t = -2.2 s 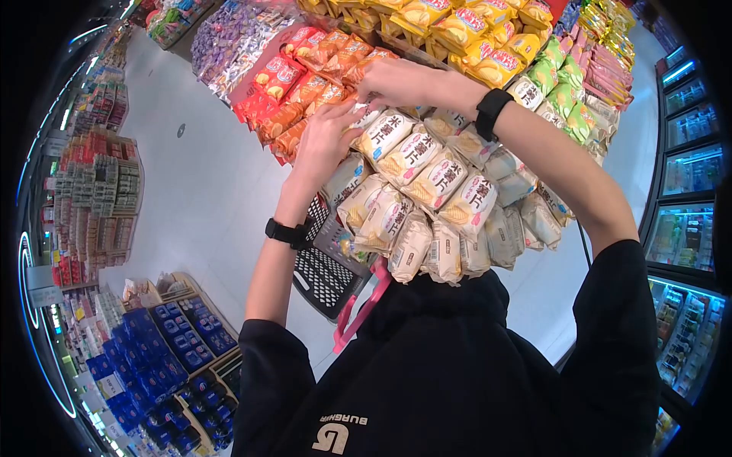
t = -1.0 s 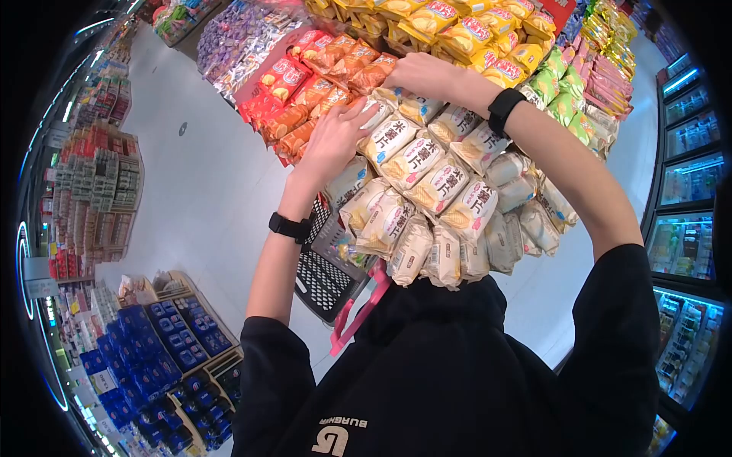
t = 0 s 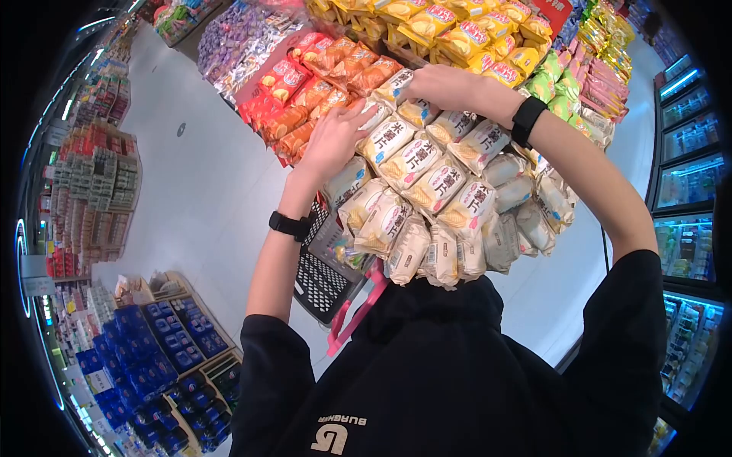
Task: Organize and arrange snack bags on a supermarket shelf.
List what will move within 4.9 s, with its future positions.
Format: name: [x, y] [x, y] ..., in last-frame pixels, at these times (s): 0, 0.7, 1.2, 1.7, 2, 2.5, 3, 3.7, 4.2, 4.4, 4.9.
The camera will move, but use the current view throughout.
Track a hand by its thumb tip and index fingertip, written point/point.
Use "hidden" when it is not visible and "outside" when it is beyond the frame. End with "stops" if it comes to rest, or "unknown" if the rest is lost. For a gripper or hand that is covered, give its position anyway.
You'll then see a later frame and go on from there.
left hand: [364, 133]/[376, 109] [364, 132]/[374, 107] [365, 134]/[376, 108] [365, 134]/[375, 108] [388, 139]/[372, 106] [402, 153]/[374, 106] [409, 160]/[372, 106] [436, 231]/[443, 199] [448, 242]/[455, 224] stops
right hand: [433, 108]/[407, 101] [412, 92]/[391, 86] [408, 103]/[385, 95] [399, 109]/[394, 100] [425, 115]/[398, 95] [444, 121]/[433, 102] [483, 165]/[466, 148] [485, 225]/[455, 206] [493, 225]/[465, 203] [492, 230]/[466, 207] [497, 253]/[476, 224]

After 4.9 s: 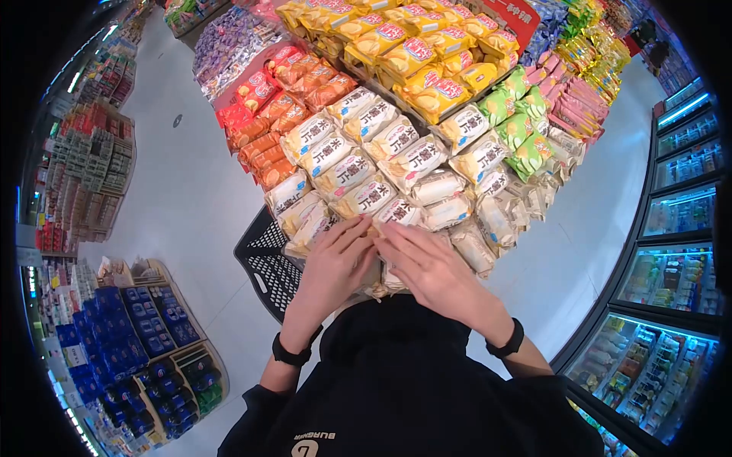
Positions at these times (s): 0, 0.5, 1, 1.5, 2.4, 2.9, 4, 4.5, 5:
black shopping basket with pink handle: [274, 260] [274, 260] [286, 268] [291, 268] [336, 313] [369, 320] [415, 340] [434, 334] [478, 313]
left hand: [369, 252]/[371, 238] [322, 281]/[313, 269] [292, 313]/[294, 323] [299, 312]/[301, 322] [378, 364]/[376, 376] [414, 362]/[414, 371] [481, 359]/[471, 365] [489, 340]/[479, 346] [517, 315]/[506, 322]
right hand: [409, 270]/[383, 240] [413, 309]/[395, 281] [443, 332]/[422, 325] [416, 382]/[401, 375] [413, 361]/[397, 354] [450, 352]/[436, 347] [505, 349]/[489, 345] [529, 326]/[518, 319] [583, 267]/[576, 259]

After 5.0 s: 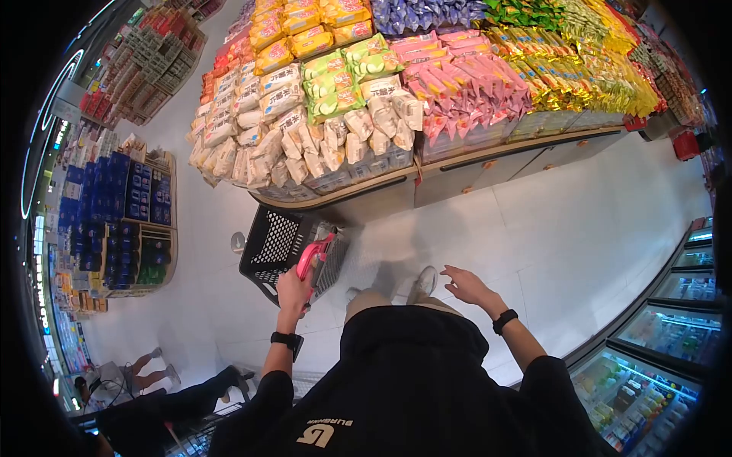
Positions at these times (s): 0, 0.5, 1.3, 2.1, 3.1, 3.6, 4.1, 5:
black shopping basket with pink handle: [292, 254] [312, 245] [327, 236] [378, 229] [372, 252] [389, 258] stops
clear plastic bag of colorful candy: [252, 219] [252, 219] [252, 219] [252, 219] [252, 219] [374, 250] stops
left hand: [309, 269]/[301, 272] [335, 256]/[327, 261] [360, 241]/[352, 243] [429, 234]/[420, 238] [425, 237]/[421, 251] [380, 261]/[381, 264] [394, 242]/[393, 236] [390, 254]/[391, 255]
right hand: [446, 287]/[441, 273] [414, 240]/[406, 227] [375, 214]/[349, 209] [446, 208]/[424, 197] [443, 185]/[432, 188] [384, 236]/[387, 234] [395, 238]/[393, 234] [391, 238]/[394, 236]

